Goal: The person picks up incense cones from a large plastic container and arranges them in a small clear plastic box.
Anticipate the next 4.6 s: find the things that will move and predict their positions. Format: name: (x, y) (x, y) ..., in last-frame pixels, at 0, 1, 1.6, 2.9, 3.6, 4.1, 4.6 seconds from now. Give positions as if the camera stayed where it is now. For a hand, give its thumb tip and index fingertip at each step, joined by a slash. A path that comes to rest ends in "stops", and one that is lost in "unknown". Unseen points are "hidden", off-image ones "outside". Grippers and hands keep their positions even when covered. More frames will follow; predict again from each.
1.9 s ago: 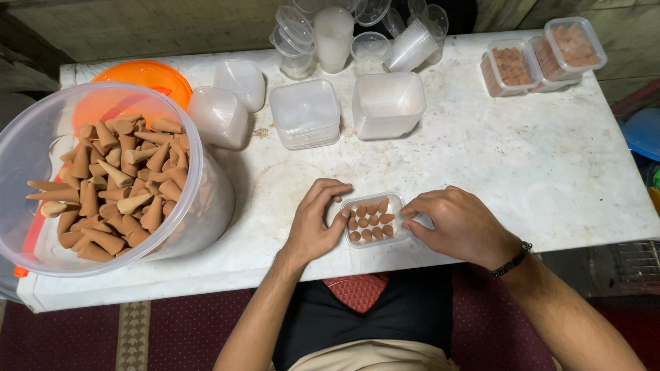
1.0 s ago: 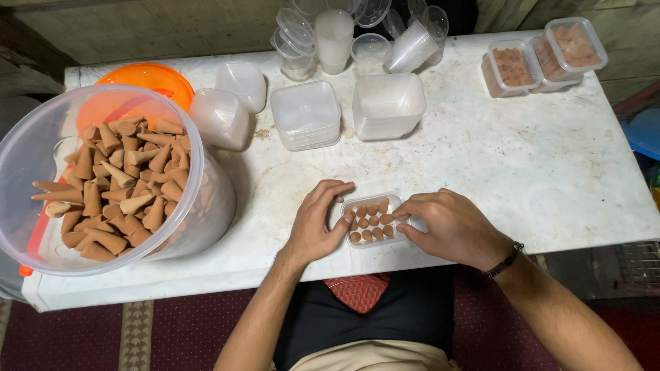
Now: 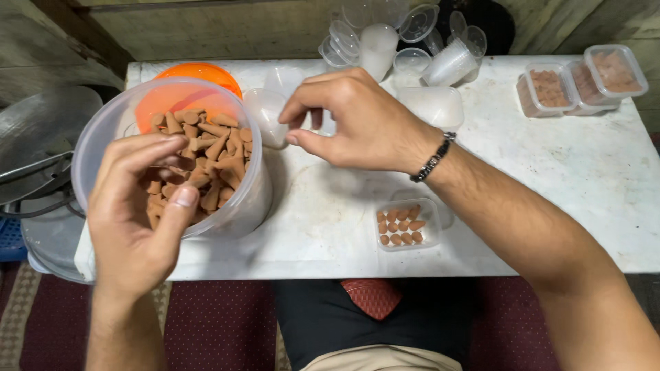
brown incense cone: hidden hidden hidden hidden hidden (368, 207) (403, 203)
left hand: (188, 184)/(176, 146) (153, 166)/(157, 137) (159, 166)/(167, 159) (184, 168)/(176, 164) (231, 170)/(231, 160) (365, 205)/(378, 195) (390, 193)/(395, 186)
right hand: (291, 134)/(285, 130) (183, 121)/(170, 119) (187, 120)/(175, 119) (188, 111)/(170, 110) (341, 133)/(343, 120) (406, 198)/(406, 178) (406, 220)/(416, 213)

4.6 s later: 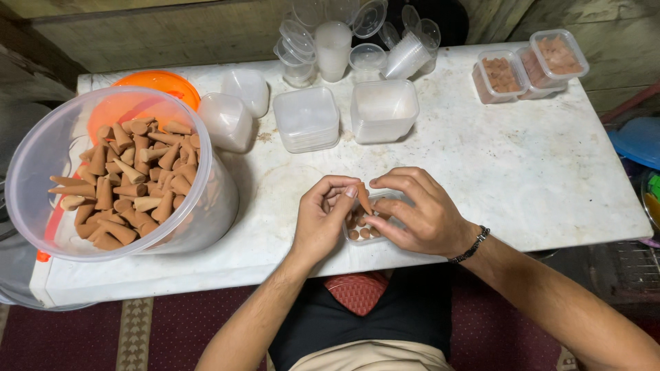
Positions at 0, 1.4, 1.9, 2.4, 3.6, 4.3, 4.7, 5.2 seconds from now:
brown incense cone: (364, 199) (390, 184) (387, 198) (352, 209) stops
left hand: (353, 190)/(357, 183) (343, 191)/(346, 184) (341, 194)/(346, 185) (336, 195)/(341, 189) stops
right hand: (366, 215)/(374, 207) (398, 180)/(394, 169) (389, 201)/(379, 188) (370, 206)/(358, 206) (356, 218)/(370, 220) (354, 216)/(369, 219) (357, 213)/(369, 216) (365, 206)/(371, 201)

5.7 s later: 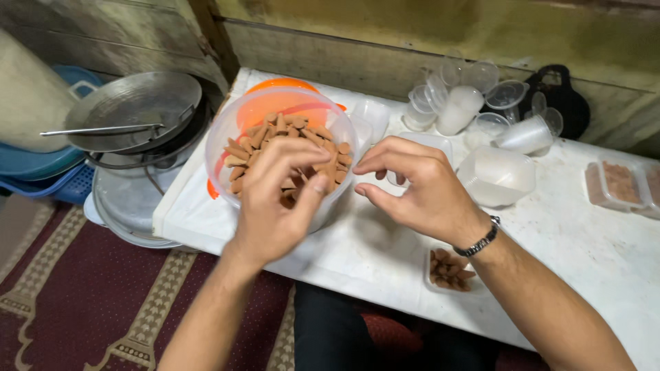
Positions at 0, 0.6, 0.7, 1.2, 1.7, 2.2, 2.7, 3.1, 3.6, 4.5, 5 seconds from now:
brown incense cone: hidden hidden hidden hidden hidden hidden hidden (460, 244) (462, 241) (432, 266) (431, 267)
left hand: (322, 173)/(330, 158) (281, 164)/(283, 156) (281, 161)/(283, 154) (297, 168)/(297, 161) (306, 173)/(309, 169) (279, 157)/(281, 157) (321, 167)/(327, 160) (460, 236)/(470, 232) (459, 238)/(464, 231) (432, 249)/(442, 230) (429, 250)/(442, 233)
right hand: (363, 185)/(353, 175) (296, 127)/(285, 125) (296, 125)/(284, 123) (309, 115)/(291, 102) (312, 110)/(294, 96) (310, 111)/(293, 99) (374, 135)/(364, 121) (472, 266)/(456, 242) (479, 256)/(470, 237) (446, 278)/(454, 277) (442, 278)/(449, 278)

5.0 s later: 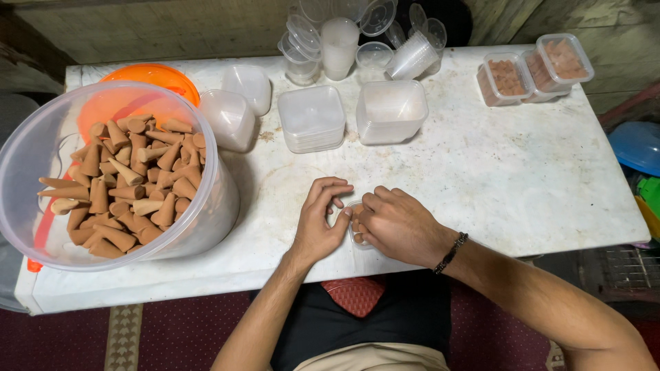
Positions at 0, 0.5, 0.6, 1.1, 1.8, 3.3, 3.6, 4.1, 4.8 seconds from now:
light tan incense cone: hidden hidden hidden hidden hidden (352, 195) (371, 194) (374, 233) (365, 237)
left hand: (347, 211)/(353, 190) (347, 210)/(353, 190) (348, 210)/(353, 191) (309, 208)/(316, 191) (27, 194)/(26, 174) (341, 198)/(337, 181) (356, 202)/(346, 183) (352, 210)/(350, 184) (353, 212)/(353, 186)
right hand: (368, 233)/(375, 230) (367, 233)/(374, 231) (368, 230)/(376, 231) (339, 213)/(336, 202) (124, 161)/(95, 149) (363, 210)/(352, 182) (386, 206)/(382, 184) (377, 238)/(368, 228) (371, 242)/(367, 242)

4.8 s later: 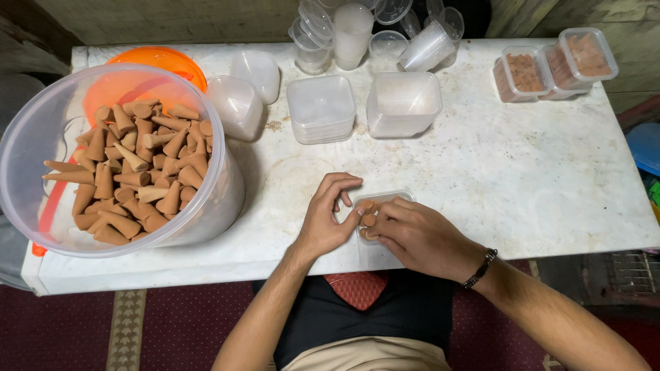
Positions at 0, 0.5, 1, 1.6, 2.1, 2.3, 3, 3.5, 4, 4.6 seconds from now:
brown incense cone: hidden hidden hidden hidden hidden hidden hidden (344, 214) (387, 204) (378, 208)
left hand: (361, 208)/(362, 182) (363, 210)/(363, 183) (360, 207)/(360, 183) (72, 197)/(81, 169) (82, 164)/(94, 164) (98, 165)/(96, 160) (60, 178)/(62, 165) (330, 215)/(328, 213) (374, 203)/(374, 199) (358, 199)/(363, 185)
right hand: (379, 239)/(374, 239) (390, 229)/(384, 236) (391, 222)/(381, 229) (208, 174)/(176, 186) (150, 151)/(137, 160) (153, 151)/(141, 158) (147, 136)/(110, 153) (377, 196)/(369, 192) (401, 214)/(401, 198) (386, 210)/(386, 209)

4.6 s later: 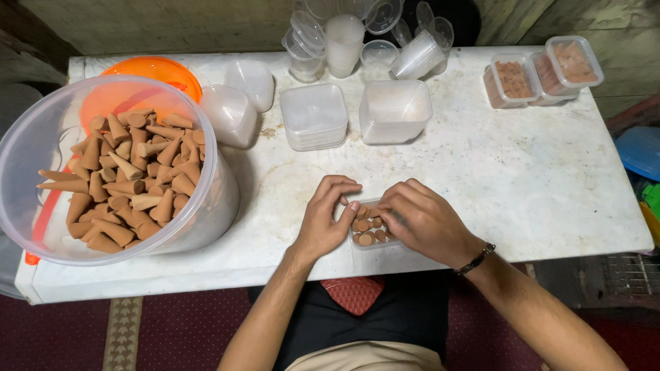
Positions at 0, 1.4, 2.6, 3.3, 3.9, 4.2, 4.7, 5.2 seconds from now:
brown incense cone: hidden hidden hidden hidden (332, 188) (374, 198) (387, 219) (375, 226)
left hand: (355, 202)/(361, 188) (294, 216)/(299, 202) (54, 170)/(51, 154) (52, 172)/(39, 150) (320, 188)/(301, 189) (362, 196)/(351, 198) (354, 195)/(354, 185) (354, 198)/(354, 190)
right hand: (383, 213)/(383, 212) (314, 203)/(305, 201) (142, 163)/(125, 164) (139, 159)/(122, 157) (352, 200)/(356, 186) (384, 205)/(385, 198) (397, 225)/(391, 219) (378, 237)/(379, 238)

